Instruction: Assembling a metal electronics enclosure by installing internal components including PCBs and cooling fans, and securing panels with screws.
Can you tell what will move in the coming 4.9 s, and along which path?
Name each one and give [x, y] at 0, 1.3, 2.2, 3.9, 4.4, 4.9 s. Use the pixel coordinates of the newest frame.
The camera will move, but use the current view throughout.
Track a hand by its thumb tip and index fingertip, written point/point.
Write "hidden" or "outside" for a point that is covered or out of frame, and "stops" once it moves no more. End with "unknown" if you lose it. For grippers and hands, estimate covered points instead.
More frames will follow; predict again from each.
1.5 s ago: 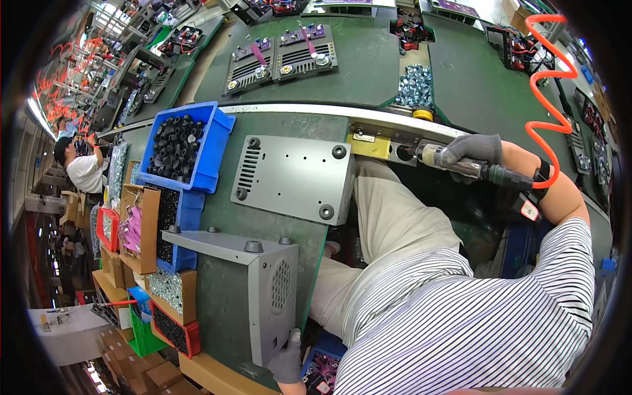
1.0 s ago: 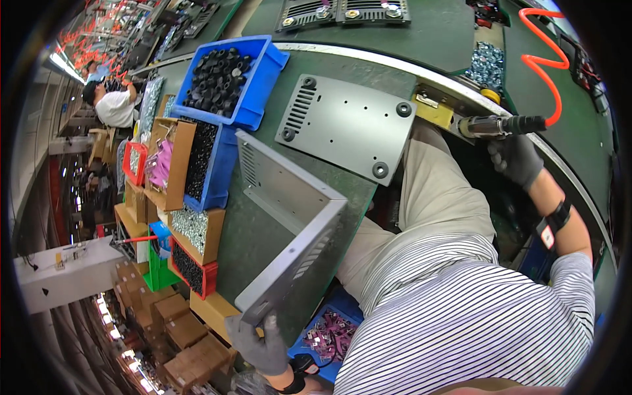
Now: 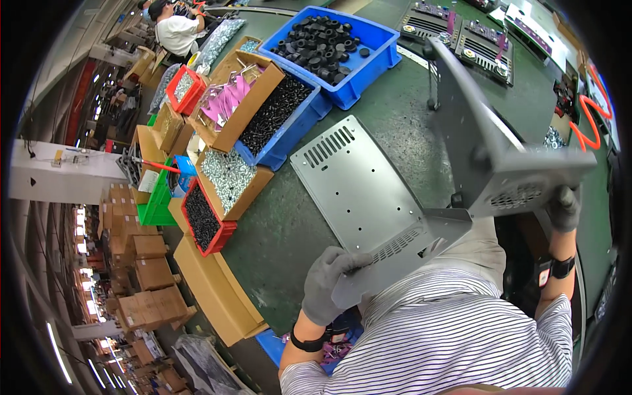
grey L-shaped metal enclosure panel: [375, 212] [364, 206] [363, 201] stops
grey L-shaped metal enclosure panel: [489, 153] [437, 147] [428, 138] stops
red and black power switch: hidden hidden hidden [490, 200] [496, 140] [485, 140]
left hand: [366, 271]/[364, 260] [377, 258]/[373, 249] [347, 250]/[329, 246] [483, 186]/[493, 173] [486, 280]/[496, 260] [481, 151]/[455, 130]
right hand: [562, 192]/[554, 173] [525, 86]/[500, 110] [546, 131]/[547, 130] [492, 244]/[500, 222] [508, 161]/[504, 123] [502, 160]/[501, 137]

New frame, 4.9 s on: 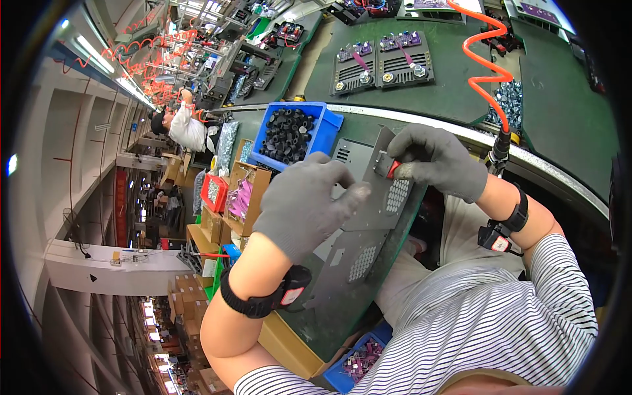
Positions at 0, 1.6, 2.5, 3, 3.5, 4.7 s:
grey L-shaped metal enclosure panel: [344, 259] [344, 259] [344, 259] [337, 234] [337, 231] [352, 242]
red and black power switch: [387, 167] [379, 157] [379, 157] [379, 157] [379, 157] hidden
red and black power switch: hidden [370, 215] [355, 248] [351, 250] [344, 247] hidden
left hand: [359, 189]/[343, 183] [239, 256]/[241, 213] [319, 292]/[307, 278] [356, 269]/[330, 264] [349, 258]/[329, 269] [292, 346]/[301, 345]
right hand: [402, 176]/[394, 158] [379, 229]/[357, 209] [359, 255]/[364, 239] [360, 259]/[360, 243] [360, 249]/[351, 224] [400, 200]/[376, 196]

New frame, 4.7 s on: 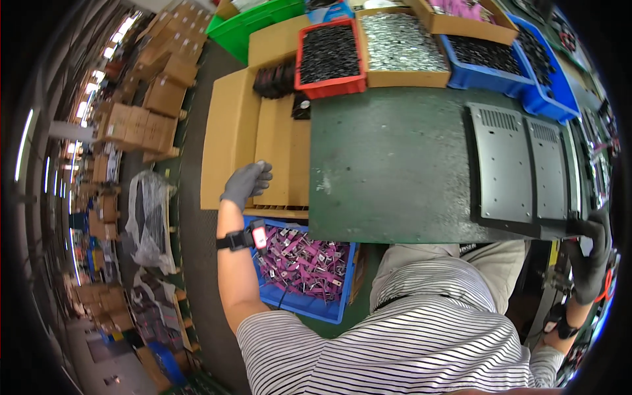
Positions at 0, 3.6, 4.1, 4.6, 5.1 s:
black square cooling fan: hidden hidden [266, 113] [244, 97] [555, 156]
black square cooling fan: hidden hidden [258, 120] [226, 133] [505, 144]
left hand: [262, 161]/[269, 169] [257, 109]/[241, 104] [266, 112]/[261, 117] [205, 126]/[223, 112] [508, 121]/[509, 128]

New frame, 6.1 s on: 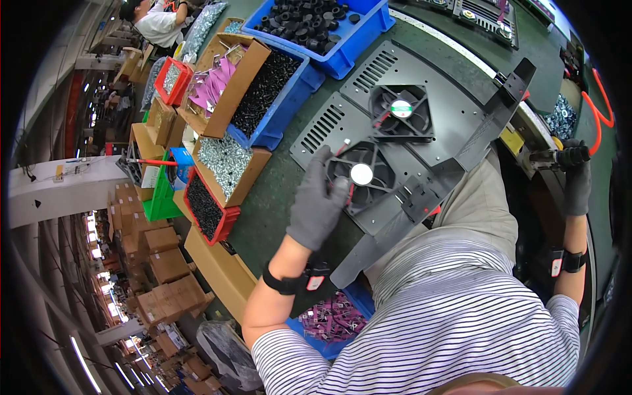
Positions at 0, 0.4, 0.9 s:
left hand: [343, 177]/[325, 149] [267, 106]/[258, 93] [277, 99]/[271, 100]
right hand: [583, 149]/[569, 139] [555, 159]/[558, 151] [555, 181]/[556, 156]

